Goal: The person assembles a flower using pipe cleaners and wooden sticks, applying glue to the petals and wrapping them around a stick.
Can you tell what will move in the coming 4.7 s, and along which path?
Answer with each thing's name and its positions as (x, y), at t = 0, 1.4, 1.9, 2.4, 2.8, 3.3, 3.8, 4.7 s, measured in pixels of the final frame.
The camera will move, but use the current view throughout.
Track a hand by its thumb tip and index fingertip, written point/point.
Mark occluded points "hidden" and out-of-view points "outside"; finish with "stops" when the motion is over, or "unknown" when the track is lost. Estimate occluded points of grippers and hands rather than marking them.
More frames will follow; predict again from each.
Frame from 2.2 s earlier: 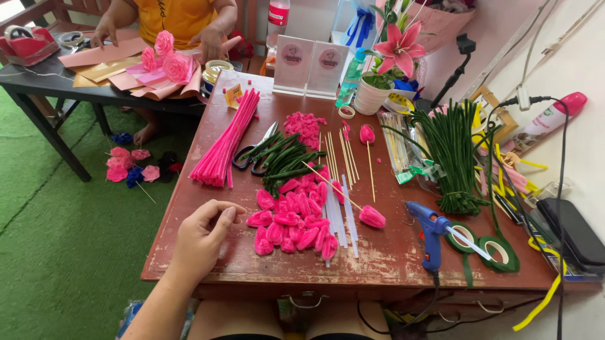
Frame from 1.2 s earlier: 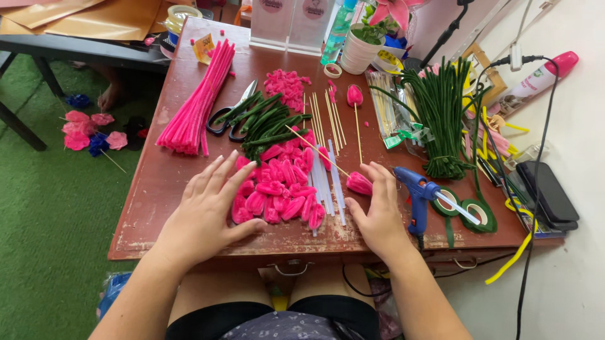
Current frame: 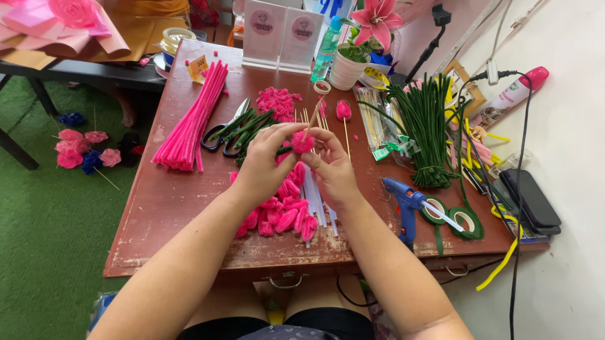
pink pipe-cleaner tulip on a wooden stick: (302, 142) (295, 153) (295, 156) (297, 159) (298, 158) stops
left hand: (300, 153)/(306, 124) (291, 164)/(297, 137) (289, 163)/(297, 141) (292, 167)/(299, 145) (292, 167)/(300, 144) (292, 162)/(296, 139) (295, 161)/(300, 145) (298, 163)/(300, 145)
right hand: (300, 153)/(308, 129) (301, 161)/(308, 145) (302, 166)/(306, 154) (306, 165)/(309, 162) (304, 164)/(317, 145) (306, 161)/(310, 147) (307, 162)/(311, 152) (307, 163)/(315, 153)

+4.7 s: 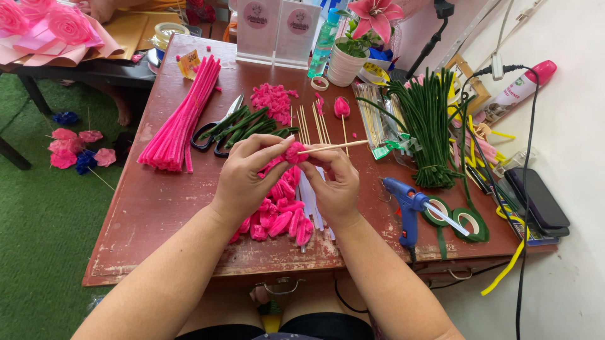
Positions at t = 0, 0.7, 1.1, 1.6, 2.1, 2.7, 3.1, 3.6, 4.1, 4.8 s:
pink pipe-cleaner tulip on a wooden stick: (295, 153) (296, 147) (291, 147) (291, 151) (293, 150) (298, 154) (297, 154) (284, 144) stops
left hand: (291, 161)/(293, 142) (287, 154)/(293, 131) (287, 153)/(292, 134) (283, 150)/(290, 137) (291, 154)/(294, 136) (299, 164)/(301, 142) (299, 164)/(302, 143) (279, 143)/(282, 130) (283, 145)/(278, 133) (278, 139)/(277, 137)
right hand: (302, 162)/(309, 150) (304, 156)/(310, 142) (308, 155)/(311, 146) (286, 172)/(303, 137) (300, 164)/(307, 147) (303, 162)/(311, 155) (305, 162)/(311, 155) (303, 165)/(309, 151) (293, 168)/(295, 144) (282, 169)/(296, 146)

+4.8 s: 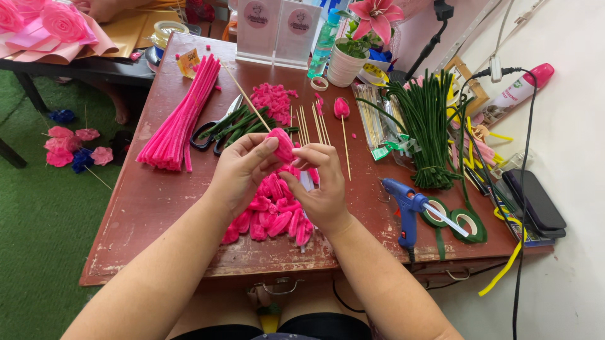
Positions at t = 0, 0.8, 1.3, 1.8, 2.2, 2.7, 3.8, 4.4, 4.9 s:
pink pipe-cleaner tulip on a wooden stick: (281, 144) (286, 147) (287, 147) (306, 137) (293, 149) (291, 153) (286, 193) stops
left hand: (277, 139)/(276, 137) (284, 146)/(281, 143) (287, 148)/(280, 143) (274, 141)/(271, 130) (269, 136)/(268, 131) (270, 138)/(271, 136) (319, 209)/(305, 199) (317, 208)/(307, 196) (318, 202)/(300, 197)
right hand: (281, 169)/(295, 146) (292, 164)/(295, 160) (296, 163)/(300, 157) (317, 150)/(322, 148) (306, 159)/(310, 153) (303, 162)/(307, 156) (287, 183)/(290, 176) (288, 185)/(286, 174) (271, 179)/(265, 168)

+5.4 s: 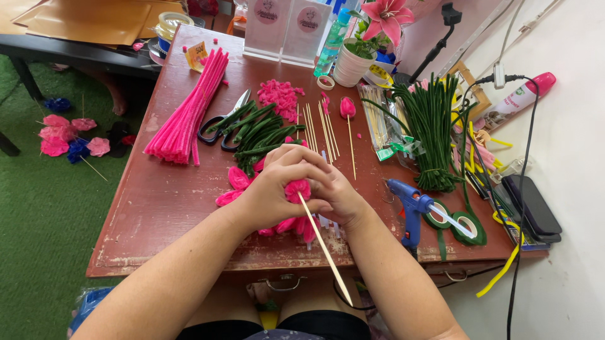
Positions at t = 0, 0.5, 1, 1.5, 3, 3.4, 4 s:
pink pipe-cleaner tulip on a wooden stick: (298, 191) (293, 184) (288, 176) (289, 177) (271, 161) (267, 160) (263, 159)
left hand: (334, 207)/(334, 185) (327, 191)/(310, 188) (318, 182)/(301, 175) (319, 183)/(300, 175) (299, 149)/(283, 159) (295, 147)/(280, 158) (292, 147)/(278, 158)
right hand: (288, 175)/(281, 159) (296, 167)/(288, 150) (300, 193)/(303, 178) (303, 192)/(297, 180) unknown

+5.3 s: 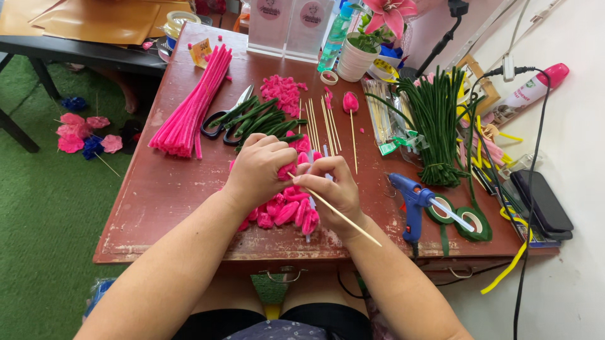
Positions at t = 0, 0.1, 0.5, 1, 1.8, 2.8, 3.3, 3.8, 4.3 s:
pink pipe-cleaner tulip on a wooden stick: (286, 172) (287, 171) (288, 173) (287, 173) (290, 174) (289, 165) (295, 155) (312, 144) (308, 139)
left hand: (309, 177)/(287, 167) (308, 176)/(287, 166) (303, 176)/(287, 168) (300, 176)/(288, 169) (307, 177)/(293, 170) (299, 174)/(295, 152) (294, 167)/(296, 141) (311, 160)/(312, 133) (299, 146)/(299, 126)
right hand: (300, 184)/(291, 178) (302, 182)/(290, 178) (306, 181)/(292, 177) (302, 184)/(293, 175) (305, 186)/(294, 176) (307, 179)/(301, 170) (326, 156)/(327, 151) (343, 146)/(341, 141) (338, 148)/(338, 140)

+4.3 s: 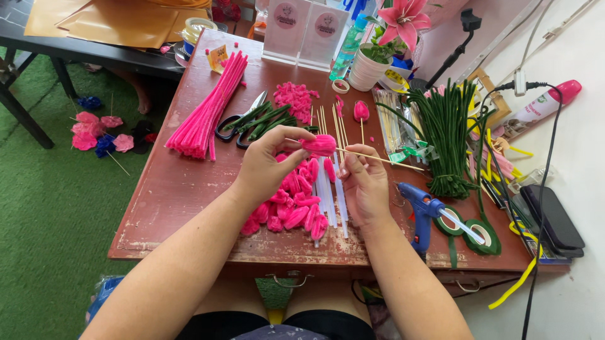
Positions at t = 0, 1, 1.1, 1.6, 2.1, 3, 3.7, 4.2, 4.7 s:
pink pipe-cleaner tulip on a wooden stick: (320, 145) (268, 128) (268, 128) (266, 128) (276, 122) (278, 125) (275, 121) (261, 122) (277, 115)
left hand: (312, 152)/(312, 132) (267, 115)/(275, 108) (269, 118)/(273, 111) (272, 122)/(268, 115) (292, 134)/(279, 97) (295, 133)/(284, 106) (276, 118)/(283, 106) (261, 114)/(268, 119) (272, 116)/(287, 96)
right hand: (349, 156)/(349, 148) (318, 179)/(320, 170) (319, 180)/(318, 168) (300, 196)/(294, 185) (337, 167)/(329, 156) (346, 163)/(337, 152) (346, 166)/(332, 151) (312, 188)/(299, 167) (351, 172)/(328, 151)

